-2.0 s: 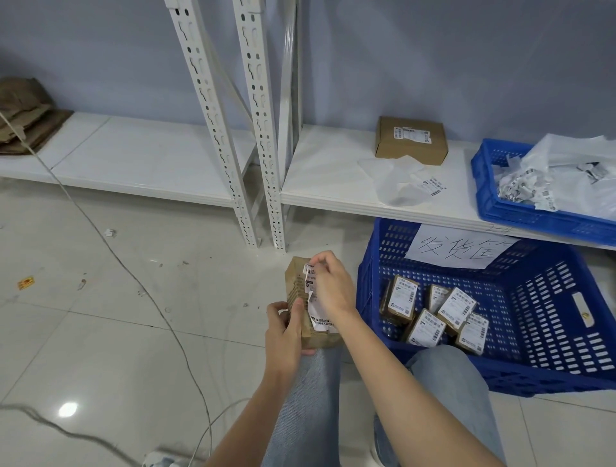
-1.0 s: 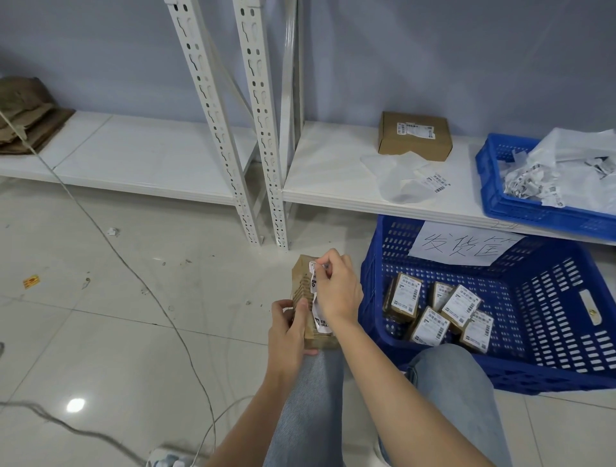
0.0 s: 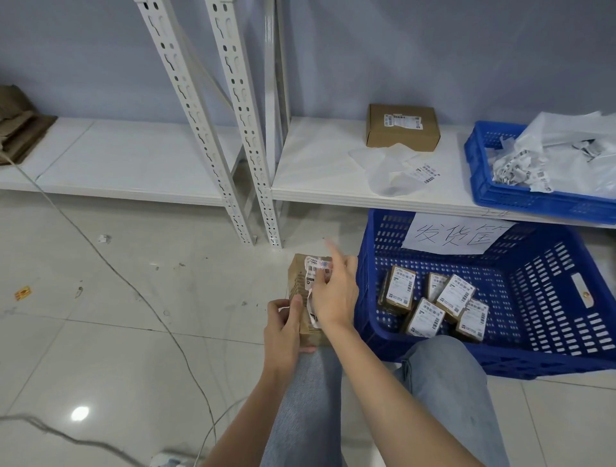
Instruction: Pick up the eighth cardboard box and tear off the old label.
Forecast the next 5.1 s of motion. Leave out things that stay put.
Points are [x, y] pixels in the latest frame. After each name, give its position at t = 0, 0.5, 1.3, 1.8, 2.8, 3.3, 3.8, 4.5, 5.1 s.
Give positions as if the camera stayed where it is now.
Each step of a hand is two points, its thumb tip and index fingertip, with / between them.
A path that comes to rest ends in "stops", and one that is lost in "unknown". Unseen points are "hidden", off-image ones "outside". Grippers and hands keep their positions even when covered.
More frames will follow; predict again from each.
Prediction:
right hand: [322, 267]/[323, 242] [326, 269]/[320, 262] [338, 268]/[335, 264] [338, 273]/[333, 269] [319, 266]/[305, 254] [321, 266]/[314, 263] [324, 269]/[321, 246] [326, 270]/[318, 267] [326, 273]/[323, 272]

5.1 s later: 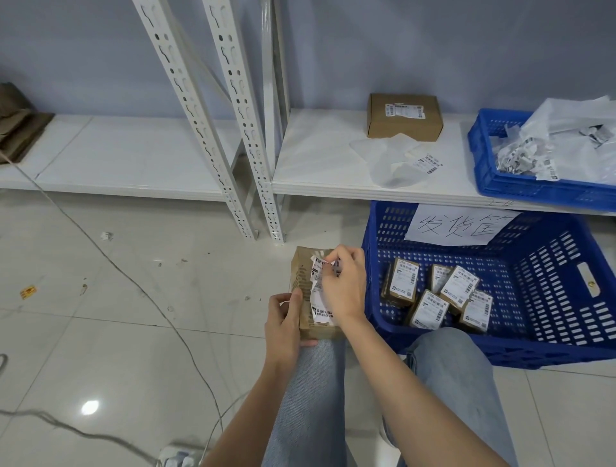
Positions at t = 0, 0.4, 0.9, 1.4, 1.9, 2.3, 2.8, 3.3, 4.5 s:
right hand: [328, 267]/[326, 265] [329, 266]/[323, 258] [323, 271]/[306, 264] [328, 274]/[317, 268] [328, 277]/[317, 255] [339, 269]/[343, 262] [333, 275]/[332, 269] [333, 272]/[343, 254] [328, 276]/[331, 272]

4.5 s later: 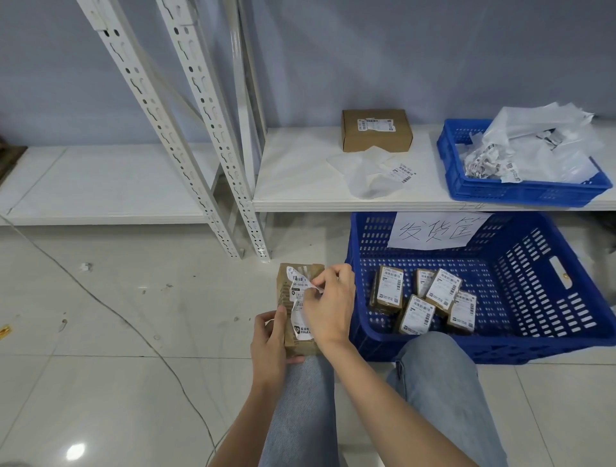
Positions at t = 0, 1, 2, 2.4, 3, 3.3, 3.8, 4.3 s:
right hand: [311, 291]/[313, 287] [304, 295]/[295, 277] [308, 293]/[300, 280] [305, 291]/[302, 285] [308, 290]/[298, 272] [308, 284]/[315, 270] [289, 286]/[292, 288] [304, 283]/[302, 288]

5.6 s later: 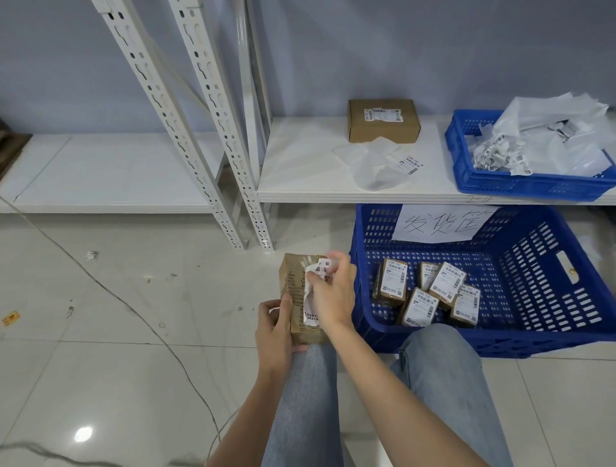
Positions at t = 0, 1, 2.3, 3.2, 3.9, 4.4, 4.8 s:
white shipping label: [312, 291] [311, 296] [310, 292] [304, 292] [300, 299] [306, 293] [306, 289]
right hand: [310, 271]/[319, 256] [314, 274]/[310, 274] [331, 278]/[327, 256] [317, 283]/[319, 252] [318, 285]/[309, 283] [322, 283]/[311, 266] [314, 278]/[330, 255]

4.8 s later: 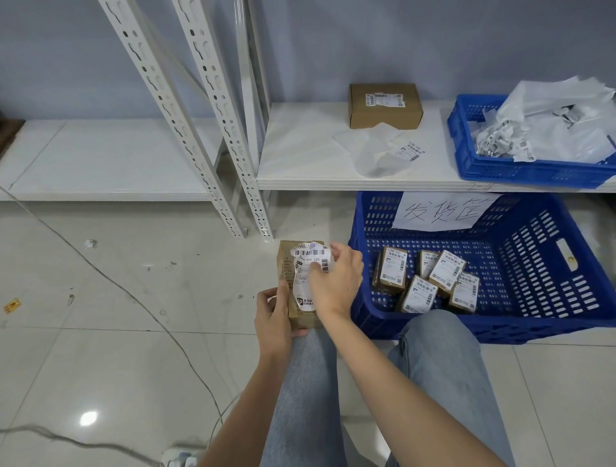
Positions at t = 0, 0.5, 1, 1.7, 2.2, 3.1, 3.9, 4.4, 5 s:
small brown cardboard box: [301, 285] [301, 284] [297, 283] [296, 282] [295, 277] [295, 274] [296, 273] [295, 273] [291, 269]
left hand: [282, 281]/[285, 290] [283, 282]/[286, 291] [282, 283]/[285, 292] [273, 281]/[279, 289] [280, 281]/[276, 280] [282, 287]/[274, 279] [279, 289]/[273, 281] [280, 290]/[273, 280] [284, 288]/[269, 278]
right hand: [315, 264]/[331, 241] [324, 270]/[326, 264] [314, 273]/[309, 249] [317, 272]/[332, 275] [327, 277]/[329, 279] [338, 272]/[337, 280] [313, 279]/[337, 278] [327, 284]/[334, 294] [325, 283]/[330, 285]

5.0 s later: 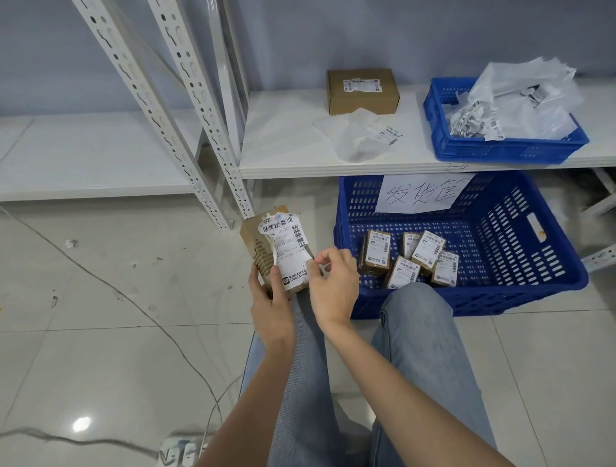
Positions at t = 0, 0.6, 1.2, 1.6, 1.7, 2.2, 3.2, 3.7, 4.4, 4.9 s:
small brown cardboard box: [276, 250] [276, 249] [277, 249] [280, 249] [286, 254] [293, 256] [287, 258] [289, 257] stops
white shipping label: [288, 249] [287, 247] [289, 247] [290, 245] [292, 244] [299, 242] [294, 241] [295, 242] [298, 239] [302, 238]
left hand: [271, 268]/[256, 260] [270, 268]/[256, 261] [273, 266]/[258, 262] [272, 263]/[261, 259] [273, 257]/[267, 257] [267, 250]/[279, 255] [270, 255]/[287, 263] [268, 256]/[284, 259] [281, 257]/[272, 257] [280, 262]/[274, 258]
right hand: [310, 261]/[314, 262] [313, 252]/[315, 256] [310, 250]/[310, 255] [316, 237]/[319, 240] [315, 239]/[318, 241] [274, 268]/[287, 260] [304, 251]/[302, 254] [295, 244]/[299, 248] [291, 249]/[292, 256] [304, 242]/[302, 251]

